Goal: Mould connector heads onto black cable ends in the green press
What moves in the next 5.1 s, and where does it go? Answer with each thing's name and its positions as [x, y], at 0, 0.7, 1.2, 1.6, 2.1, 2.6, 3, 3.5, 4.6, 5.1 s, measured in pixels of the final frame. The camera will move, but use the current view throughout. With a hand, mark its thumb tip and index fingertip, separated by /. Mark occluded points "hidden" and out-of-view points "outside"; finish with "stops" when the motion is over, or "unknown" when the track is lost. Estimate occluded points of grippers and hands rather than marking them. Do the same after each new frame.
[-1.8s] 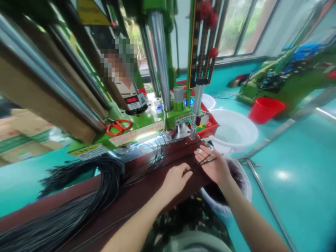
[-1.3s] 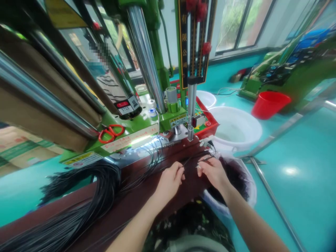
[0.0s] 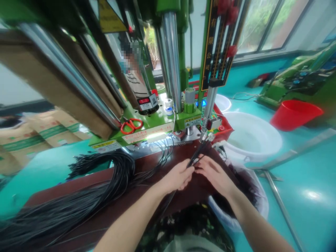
small bunch of black cables with silver plugs: [191, 162] [184, 189] [187, 191] [171, 177] [174, 179] [187, 178] [178, 176] [185, 177] [179, 177] [177, 182]
slotted metal jig bar: hidden hidden hidden [182, 144] [186, 158] [191, 159] [192, 156] [189, 160] [186, 162] [186, 163]
left hand: [196, 168]/[195, 172] [188, 187]/[192, 196] [193, 177]/[197, 186] [174, 165]/[176, 172] [181, 169]/[182, 173] [194, 175]/[194, 180] [184, 168]/[188, 172] [194, 173]/[190, 180] [186, 170]/[183, 177] [180, 167]/[179, 179]
right hand: [204, 165]/[198, 157] [174, 162]/[165, 153] [171, 176]/[160, 173] [184, 145]/[179, 143] [194, 168]/[193, 169] [197, 165]/[193, 172] [198, 165]/[195, 159] [197, 168]/[192, 161] [195, 170]/[190, 162] [194, 172]/[190, 163]

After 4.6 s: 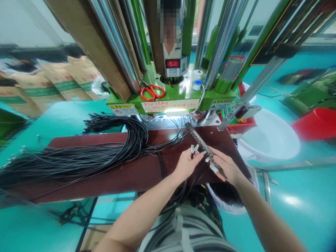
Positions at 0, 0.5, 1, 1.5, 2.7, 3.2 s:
small bunch of black cables with silver plugs: [193, 158] [192, 162] [190, 164] [188, 167] [188, 166] [186, 163]
slotted metal jig bar: [203, 146] [202, 146] [199, 149] [202, 150] [200, 151] [197, 150]
left hand: [203, 153]/[198, 159] [197, 149]/[193, 160] [197, 149]/[192, 161] [186, 143]/[182, 149] [187, 145]/[184, 157] [188, 143]/[183, 154]
right hand: [212, 155]/[206, 147] [212, 157]/[206, 148] [209, 160]/[203, 150] [210, 157]/[204, 149] [209, 159]/[203, 151] [207, 162]/[202, 152]

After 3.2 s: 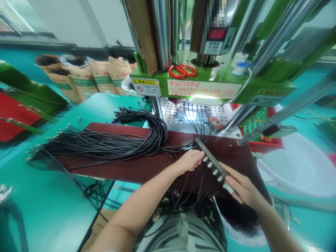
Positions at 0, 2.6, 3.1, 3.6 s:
small bunch of black cables with silver plugs: [198, 171] [204, 160] stops
slotted metal jig bar: [214, 161] [224, 159] stops
small bunch of black cables with moulded heads: [200, 132] [202, 131] [201, 126] [208, 135]
slotted metal jig bar: [196, 104] hidden hidden [212, 121]
left hand: [207, 152]/[199, 161] [203, 124]/[204, 124] [205, 121]/[205, 118] [213, 124]/[218, 127]
right hand: [225, 176]/[219, 164] [217, 120]/[215, 119] unknown

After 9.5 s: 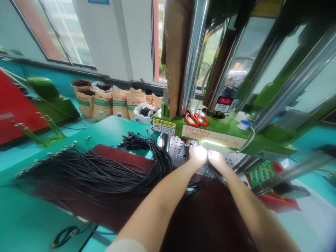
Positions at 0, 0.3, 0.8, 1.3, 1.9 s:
left hand: [203, 148]/[204, 149] [201, 152]/[200, 151] [201, 149]/[199, 148] [201, 151]/[201, 145] [197, 152]/[197, 142]

